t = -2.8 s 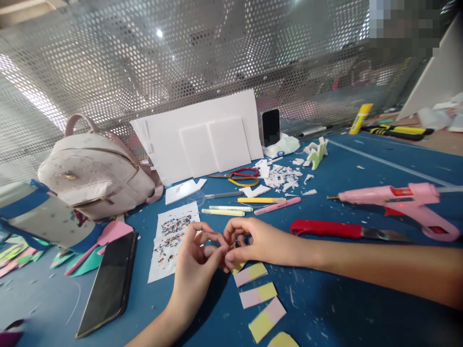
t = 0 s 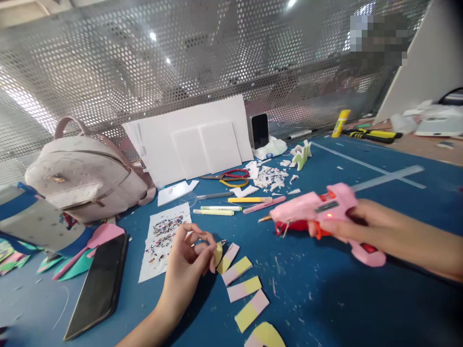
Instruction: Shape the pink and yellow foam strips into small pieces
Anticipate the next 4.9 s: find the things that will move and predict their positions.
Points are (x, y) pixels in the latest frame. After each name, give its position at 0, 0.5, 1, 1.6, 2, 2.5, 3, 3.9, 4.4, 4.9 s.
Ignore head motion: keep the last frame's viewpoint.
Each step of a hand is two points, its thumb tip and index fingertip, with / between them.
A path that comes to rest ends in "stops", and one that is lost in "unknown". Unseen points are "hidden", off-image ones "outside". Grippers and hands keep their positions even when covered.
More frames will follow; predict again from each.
pink hot glue gun: (310, 212) (267, 226) (267, 228) (266, 230) (265, 230) (266, 228) (267, 235) stops

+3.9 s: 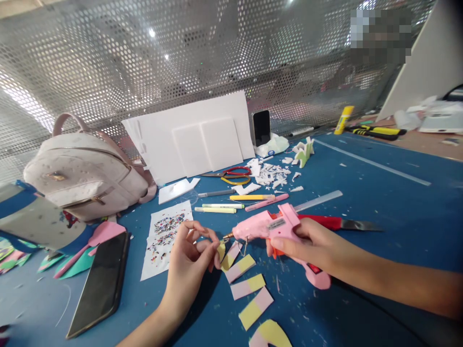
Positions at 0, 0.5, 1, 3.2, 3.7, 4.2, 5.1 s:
pink hot glue gun: (272, 230) (273, 228) (273, 231) (358, 169) (360, 176) (362, 184) (362, 184)

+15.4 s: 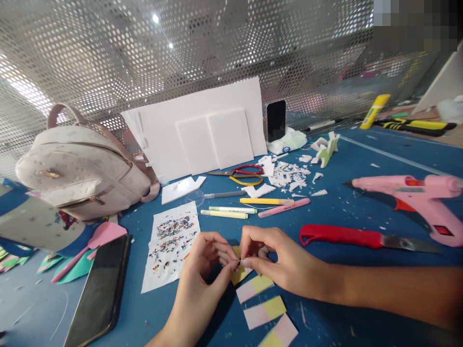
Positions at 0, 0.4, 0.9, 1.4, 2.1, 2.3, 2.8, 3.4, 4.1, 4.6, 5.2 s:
left hand: (235, 257)/(227, 246) (233, 254)/(226, 246) (230, 251)/(223, 244) (233, 254)/(226, 247) (233, 258)/(237, 260) (232, 258)/(237, 263) (232, 259)/(238, 264) (231, 259)/(237, 264) (230, 261)/(236, 268) (233, 261)/(238, 264) (236, 260)/(239, 270)
right hand: (241, 261)/(247, 263) (239, 262)/(236, 255) (240, 254)/(238, 256) (244, 260)/(242, 260) (238, 260)/(236, 261) (238, 260)/(235, 261) (238, 263)/(239, 252) (239, 258)/(241, 251) (238, 259)/(238, 253) (238, 256)/(239, 260) (237, 258)/(240, 263)

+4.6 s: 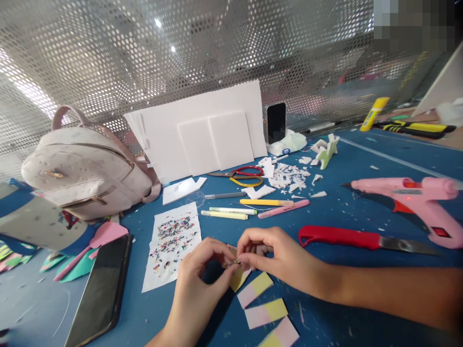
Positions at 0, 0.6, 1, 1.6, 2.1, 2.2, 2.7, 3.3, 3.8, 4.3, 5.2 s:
left hand: (233, 261)/(237, 264) (236, 260)/(238, 269) (235, 262)/(239, 270) (234, 264)/(236, 266) (237, 263)/(236, 277) (237, 264)/(235, 281) (223, 247)/(225, 259) (221, 246)/(223, 265) (236, 266)/(236, 261) (233, 262)/(234, 268) (235, 263)/(237, 276)
right hand: (237, 256)/(238, 260) (237, 258)/(240, 263) (238, 255)/(242, 262) (237, 256)/(238, 261) (236, 260)/(239, 263) (237, 262)/(240, 265) (253, 238)/(243, 239) (253, 242)/(243, 243) (242, 257)/(242, 259) (243, 260)/(242, 263) (242, 263)/(242, 266)

